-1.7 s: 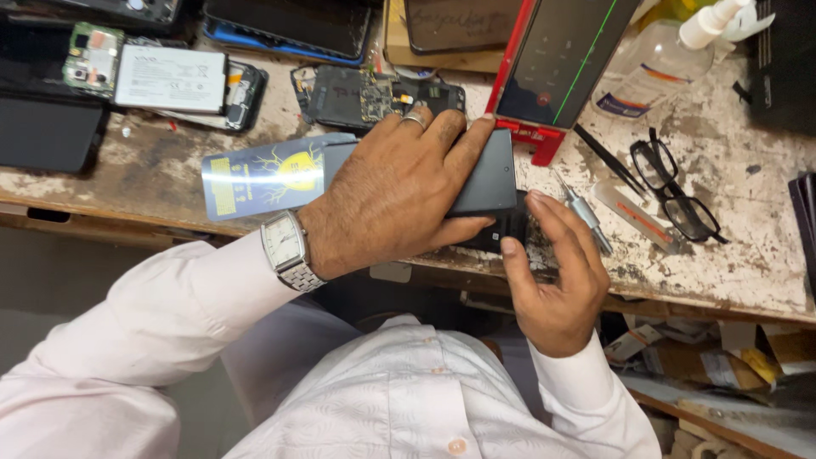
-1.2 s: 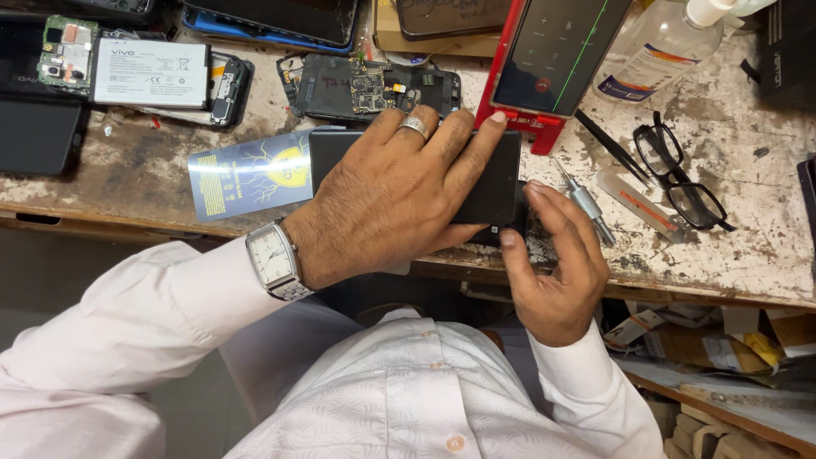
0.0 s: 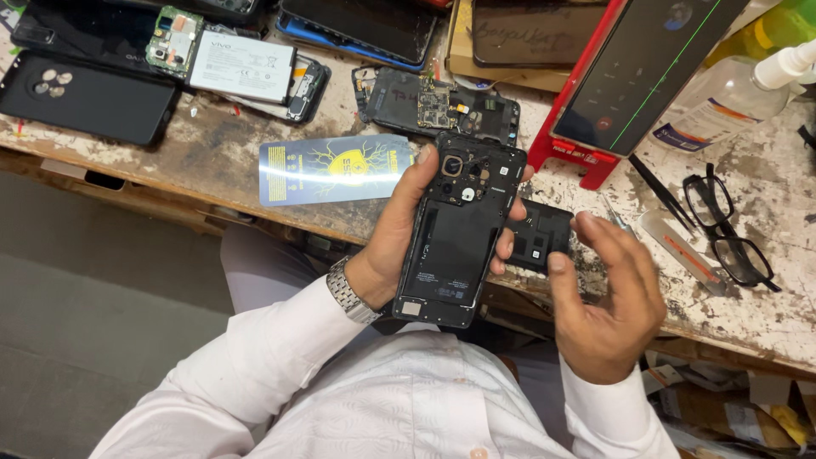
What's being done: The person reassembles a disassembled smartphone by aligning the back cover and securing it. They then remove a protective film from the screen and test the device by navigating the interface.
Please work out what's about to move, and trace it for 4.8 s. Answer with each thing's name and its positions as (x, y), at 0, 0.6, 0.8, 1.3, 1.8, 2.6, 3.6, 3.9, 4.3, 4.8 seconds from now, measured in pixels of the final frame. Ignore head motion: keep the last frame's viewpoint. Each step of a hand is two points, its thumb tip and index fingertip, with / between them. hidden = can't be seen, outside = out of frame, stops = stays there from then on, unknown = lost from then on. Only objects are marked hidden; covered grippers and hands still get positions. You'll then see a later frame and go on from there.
black smartphone without back cover: (459, 231) (465, 243) (468, 244) (469, 246) (470, 246) (470, 246) (462, 248) (453, 250) (463, 248) (456, 244)
left hand: (427, 147)/(523, 167) (439, 160)/(524, 189) (445, 162)/(525, 192) (448, 163)/(528, 196) (451, 167)/(525, 209) (450, 167)/(526, 196) (446, 174)/(517, 206) (428, 172)/(507, 203) (438, 168)/(525, 197) (425, 166)/(515, 190)
right hand: (555, 253)/(585, 218) (518, 243)/(558, 163) (515, 249)/(558, 165) (521, 245)/(555, 179) (524, 244)/(556, 184) (520, 243)/(554, 187) (512, 248)/(549, 191) (511, 262)/(552, 208) (595, 245)/(612, 234) (622, 255)/(639, 246)

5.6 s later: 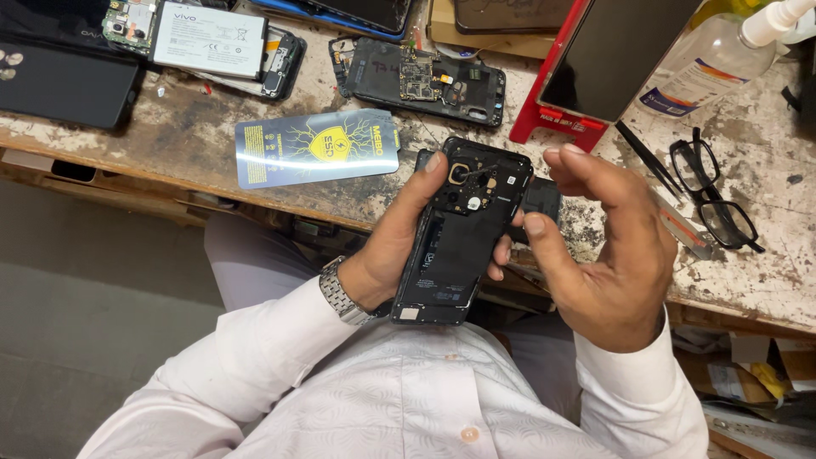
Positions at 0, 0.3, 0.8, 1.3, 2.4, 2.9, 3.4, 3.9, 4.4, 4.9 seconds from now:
right hand: (534, 212)/(574, 154) (510, 223)/(541, 159) (667, 161)/(691, 94) (539, 228)/(573, 184) (507, 236)/(566, 159) (511, 234)/(569, 164) (512, 230)/(567, 168) (513, 230)/(564, 167) (509, 226)/(557, 164) (510, 226)/(554, 162)

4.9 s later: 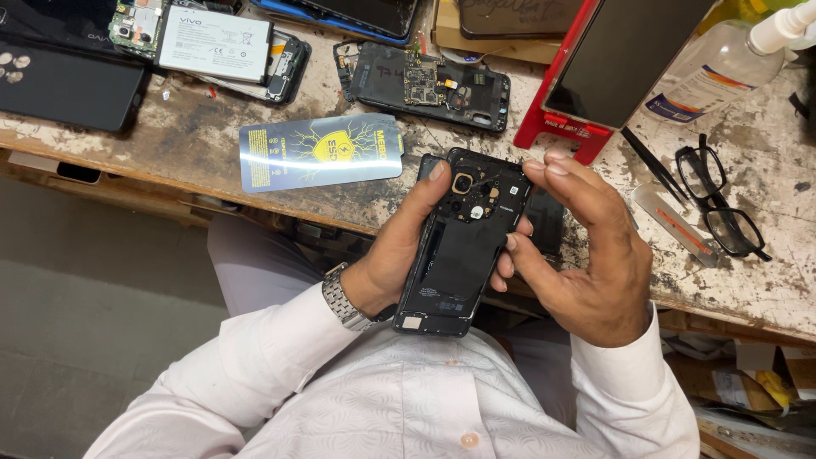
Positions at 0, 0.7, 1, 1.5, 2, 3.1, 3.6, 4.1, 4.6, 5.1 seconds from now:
left hand: (436, 162)/(520, 197) (438, 164)/(517, 202) (435, 167)/(511, 205) (442, 166)/(520, 202) (447, 164)/(519, 207) (452, 168)/(519, 212) (442, 171)/(515, 202) stops
right hand: (513, 231)/(558, 168) (512, 233)/(558, 177) (517, 233)/(561, 176) (519, 234)/(559, 181) (523, 236)/(564, 180) (522, 235)/(565, 187) (513, 236)/(552, 182) (566, 232)/(609, 206) (560, 228)/(597, 200) (562, 228)/(597, 198)

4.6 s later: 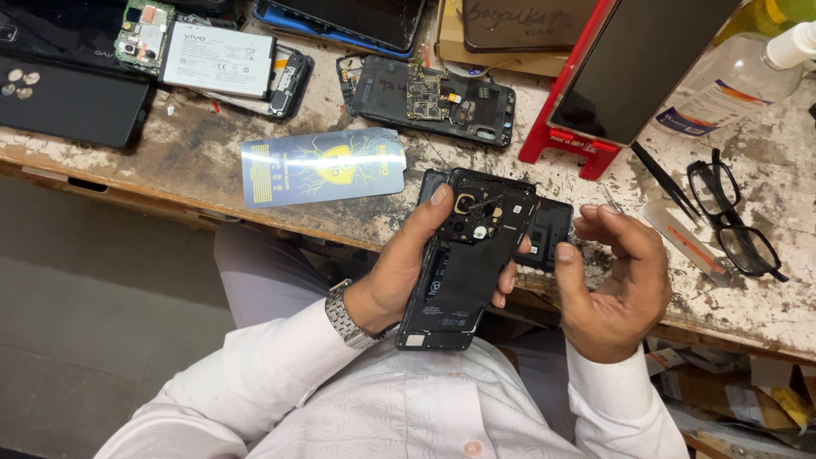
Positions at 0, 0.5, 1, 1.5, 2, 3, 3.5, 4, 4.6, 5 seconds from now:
black smartphone without back cover: (465, 259) (465, 260) (464, 260) (463, 261) (465, 260) (466, 260) (471, 260) (470, 259) (457, 256) (508, 206)
left hand: (440, 185)/(521, 214) (442, 185)/(519, 213) (439, 185)/(518, 211) (437, 183)/(517, 207) (440, 182)/(519, 216) (447, 183)/(518, 221) (455, 187)/(519, 224) (448, 180)/(525, 218) (428, 173)/(520, 197) (543, 208)/(532, 111)
right hand: (566, 244)/(604, 217) (567, 244)/(604, 215) (566, 241)/(600, 211) (564, 240)/(585, 217) (525, 254)/(571, 206) (520, 253)/(545, 201) (527, 259)/(549, 210) (525, 255)/(550, 204) (576, 266)/(605, 239) (500, 303)/(560, 214)

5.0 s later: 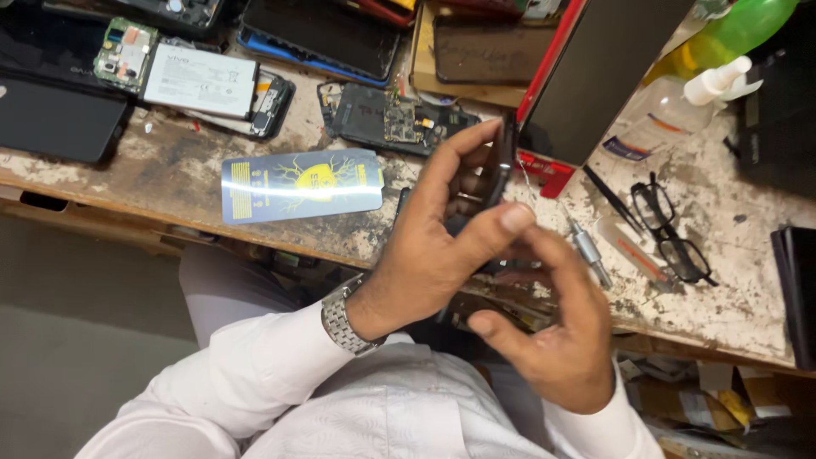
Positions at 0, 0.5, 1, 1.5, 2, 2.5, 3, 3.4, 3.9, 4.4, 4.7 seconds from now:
black smartphone without back cover: (482, 217) (468, 208) (457, 219) stops
left hand: (514, 216)/(499, 133) (540, 253)/(507, 130) (520, 269)/(521, 150) (517, 273)/(525, 158) stops
right hand: (476, 309)/(527, 225) (513, 278)/(527, 229) (566, 256)/(559, 225) (555, 256)/(553, 229) (545, 259)/(562, 231) stops

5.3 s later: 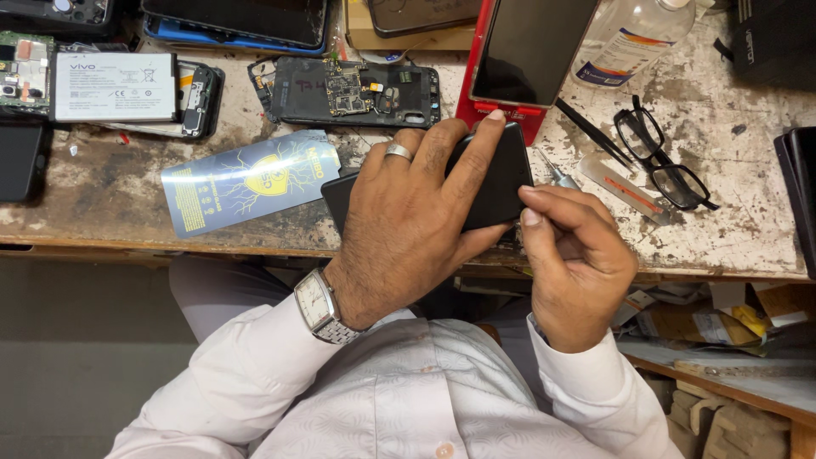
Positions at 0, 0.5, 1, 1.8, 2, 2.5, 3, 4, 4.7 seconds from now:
right hand: (529, 214)/(529, 198) (533, 215)/(546, 184) (535, 219)/(543, 192) (524, 226)/(518, 204) (525, 222)/(527, 199) (527, 220)/(531, 189) (523, 223)/(519, 198) (520, 222)/(518, 192) (527, 218)/(533, 188)

